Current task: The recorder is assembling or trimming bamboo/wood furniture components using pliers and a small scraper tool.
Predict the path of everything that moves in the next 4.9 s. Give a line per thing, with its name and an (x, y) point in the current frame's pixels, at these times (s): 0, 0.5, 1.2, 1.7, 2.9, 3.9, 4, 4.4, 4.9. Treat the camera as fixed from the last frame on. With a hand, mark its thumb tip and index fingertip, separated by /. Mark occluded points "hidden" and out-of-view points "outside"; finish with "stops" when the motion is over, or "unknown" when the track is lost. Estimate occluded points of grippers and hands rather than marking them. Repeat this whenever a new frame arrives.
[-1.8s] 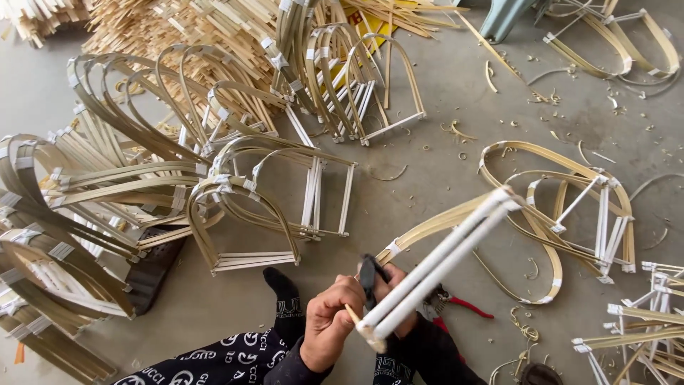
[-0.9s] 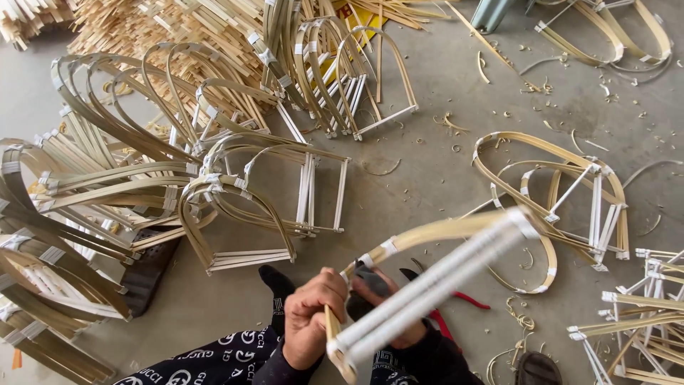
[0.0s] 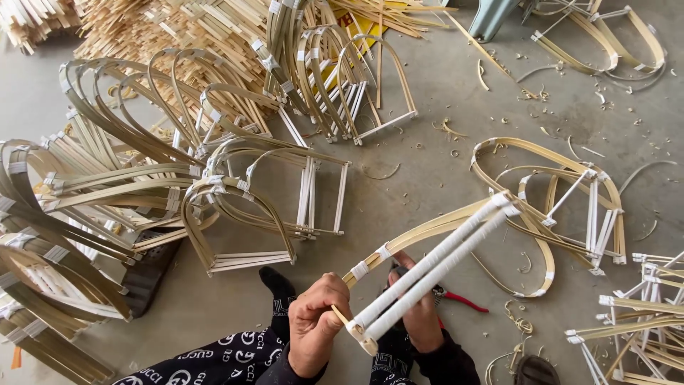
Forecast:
bamboo arch frame with white crossbars: (417, 262) (449, 288) (453, 292) (402, 261) (434, 299) (396, 297) (396, 305) (401, 312) (401, 303)
dark gray sanding cloth: (393, 278) (396, 274) (402, 278) (393, 278) (388, 288) (382, 298) (400, 279) (427, 261) (432, 294)
left hand: (342, 317)/(347, 318) (404, 372)/(396, 355) (408, 375)/(401, 369) (346, 337)/(356, 334) (372, 314)/(382, 305) (349, 346)/(363, 334) (343, 349)/(358, 338) (349, 321)/(359, 299) (387, 325)/(393, 303)
right hand: (390, 276)/(391, 256) (386, 262)/(386, 267) (388, 272)/(382, 267) (389, 287)/(387, 261) (376, 286)/(377, 283) (377, 295)/(376, 295) (398, 275)/(390, 276) (420, 259)/(421, 258) (429, 276)/(426, 265)

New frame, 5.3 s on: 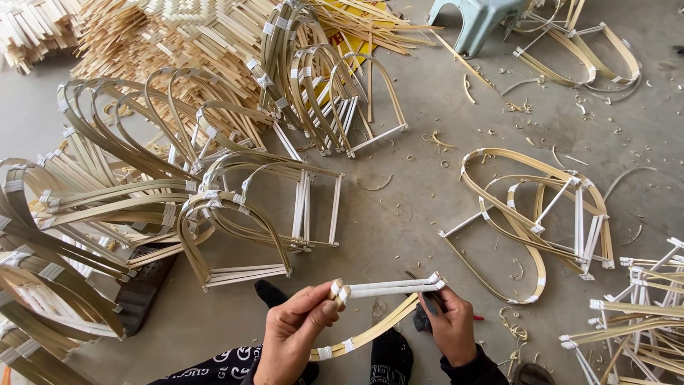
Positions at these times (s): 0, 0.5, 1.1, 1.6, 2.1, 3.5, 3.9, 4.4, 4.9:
bamboo arch frame with white crossbars: (374, 310) (398, 329) (585, 219) stops
bamboo arch frame with white crossbars: (281, 198) (281, 198) (279, 200) (371, 217) (423, 280) (385, 298) (393, 306) (385, 296) (426, 289)
dark gray sanding cloth: (427, 310) (424, 307) (485, 310) (414, 290) (389, 288) (415, 294) (428, 241) (412, 284) (360, 287)
left hand: (332, 306)/(339, 285) (363, 354)/(379, 326) (310, 248)/(311, 240) (347, 267)/(359, 253) (359, 299)/(362, 275) (343, 344)/(362, 326) (343, 349)/(360, 328) (313, 260)/(341, 276) (333, 330)/(340, 323)
right hand: (422, 295)/(421, 289) (427, 290)/(422, 283) (493, 283)/(478, 276) (405, 283)/(410, 251) (376, 286)/(373, 295) (402, 266)/(397, 268) (414, 251)/(417, 257) (406, 270)/(399, 271) (361, 290)/(355, 293)

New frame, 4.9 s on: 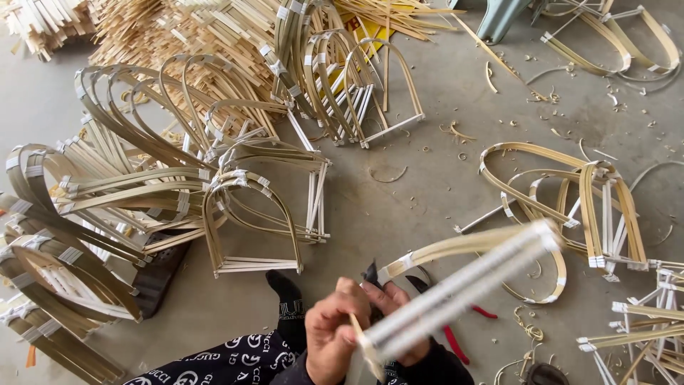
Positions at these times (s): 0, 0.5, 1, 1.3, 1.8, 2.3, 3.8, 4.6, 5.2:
bamboo arch frame with white crossbars: (444, 283) (432, 278) (440, 268) (440, 268) (424, 274) (404, 294) (610, 222) stops
bamboo arch frame with white crossbars: (251, 224) (251, 224) (251, 224) (251, 224) (251, 224) (251, 224) (252, 231) (339, 240) (413, 284)
dark gray sanding cloth: (373, 280) (387, 276) (389, 272) (390, 271) (438, 232) (435, 278) (470, 315) (422, 305) (386, 286)
left hand: (346, 321)/(353, 315) (356, 329)/(360, 323) (379, 307)/(383, 306) (376, 312)/(377, 332) (370, 323)/(371, 349) (352, 333)/(356, 349) (270, 212)/(273, 204) (314, 261)/(335, 271) (368, 318)/(381, 323)
right hand: (374, 283)/(368, 287) (380, 283)/(379, 281) (384, 276)/(387, 290) (382, 281)/(378, 282) (425, 243)/(429, 246) (433, 254)/(432, 253) (476, 288)/(465, 281) (421, 284)/(412, 264) (379, 298)/(380, 287)

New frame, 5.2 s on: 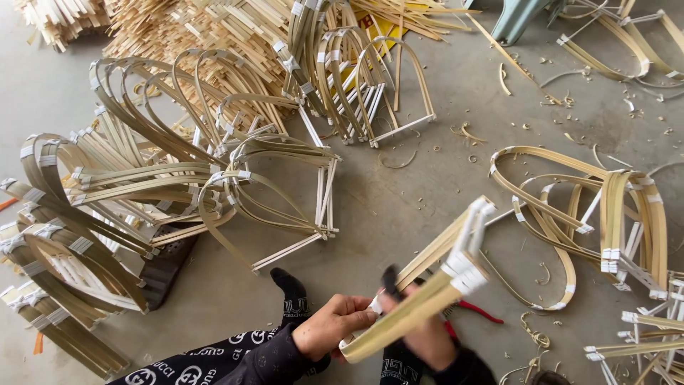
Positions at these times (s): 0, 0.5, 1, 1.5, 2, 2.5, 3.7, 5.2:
bamboo arch frame with white crossbars: (422, 283) (411, 310) (376, 235) (431, 281) (427, 280) (418, 271) (401, 277) (355, 342)
dark gray sanding cloth: (393, 283) (439, 272) (423, 312) (388, 285) (396, 272) (418, 282) (392, 298) (392, 379)
left hand: (374, 315)/(387, 320) (351, 345)/(364, 332) (323, 273)/(338, 268) (383, 334)/(384, 327) (381, 329)/(383, 317) (363, 315)/(368, 306) (334, 293)/(345, 307) (369, 297)/(382, 290)
right hand: (386, 295)/(387, 285) (432, 259)/(432, 254) (418, 295)/(411, 281) (381, 291)/(381, 294) (390, 277)/(389, 279) (417, 275)/(412, 258) (386, 282)/(381, 279) (392, 381)/(386, 357)

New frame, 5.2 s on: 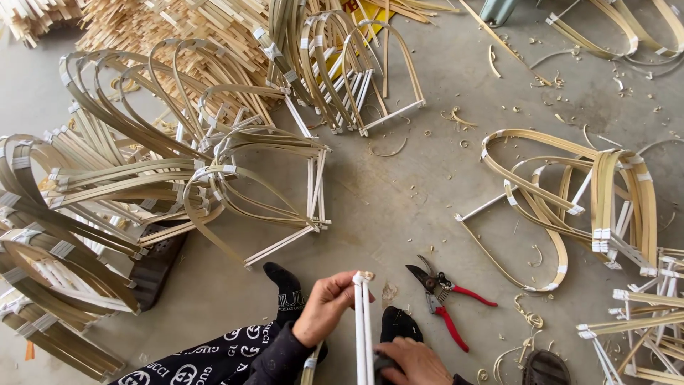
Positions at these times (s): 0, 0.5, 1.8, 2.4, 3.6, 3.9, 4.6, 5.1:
bamboo arch frame with white crossbars: (347, 332) (364, 334) (377, 342) (385, 334) (499, 204) (567, 153) stops
bamboo arch frame with white crossbars: (244, 214) (244, 214) (244, 214) (244, 214) (244, 214) (237, 215) (331, 212) (399, 254)
dark gray sanding cloth: (387, 366) (384, 336) (384, 336) (384, 336) (384, 336) (384, 336) (373, 334) (345, 287)
red-handled pruning shears: (440, 294) (438, 289) (407, 311) (405, 298) (443, 276) stops
left hand: (360, 286)/(373, 278) (364, 291)/(379, 283) (365, 306)/(378, 295) (374, 288)/(384, 285) (282, 224)/(289, 184) (206, 185)/(218, 162) (310, 258)/(321, 247) (366, 294)/(372, 278)
right hand: (388, 367)/(382, 343) (435, 321)/(451, 273) (398, 326)/(401, 279) (401, 309)/(401, 295) (540, 251)/(531, 243) (470, 282)/(465, 268) (405, 335)/(398, 317) (389, 293)/(397, 271)

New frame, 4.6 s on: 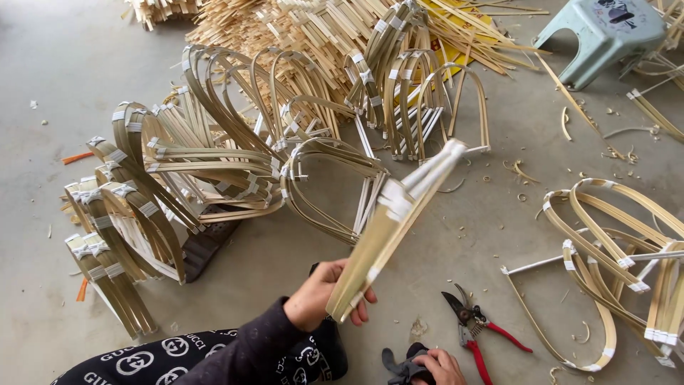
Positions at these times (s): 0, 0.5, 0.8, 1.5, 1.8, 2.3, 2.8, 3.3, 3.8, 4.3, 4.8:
bamboo arch frame with white crossbars: (390, 235) (443, 292) (471, 327) (430, 310) (425, 316) (456, 331) (431, 252) (519, 334) (490, 313) (470, 292) (486, 297)
dark gray sanding cloth: (406, 367) (458, 314) (480, 311) (525, 285) (523, 305) (559, 281) (511, 324) (483, 309) (475, 300) (484, 289) (504, 293)
left hand: (362, 275)/(372, 267) (405, 324)/(412, 309) (412, 337)/(421, 316) (405, 355)/(418, 339) (397, 367)/(405, 357) (410, 358)/(422, 348) (344, 253)/(367, 281) (417, 336)/(410, 341) (399, 326)/(397, 333) (388, 306)/(392, 322) (409, 325)/(413, 337)
right hand: (420, 377)/(416, 356) (427, 329)/(438, 309) (418, 308)/(421, 304) (462, 274)/(461, 278) (449, 295)/(442, 297) (483, 283)/(477, 274) (458, 313)/(448, 300) (407, 301)/(392, 307) (405, 296)/(393, 289) (421, 299)/(417, 293) (431, 283)/(431, 281)

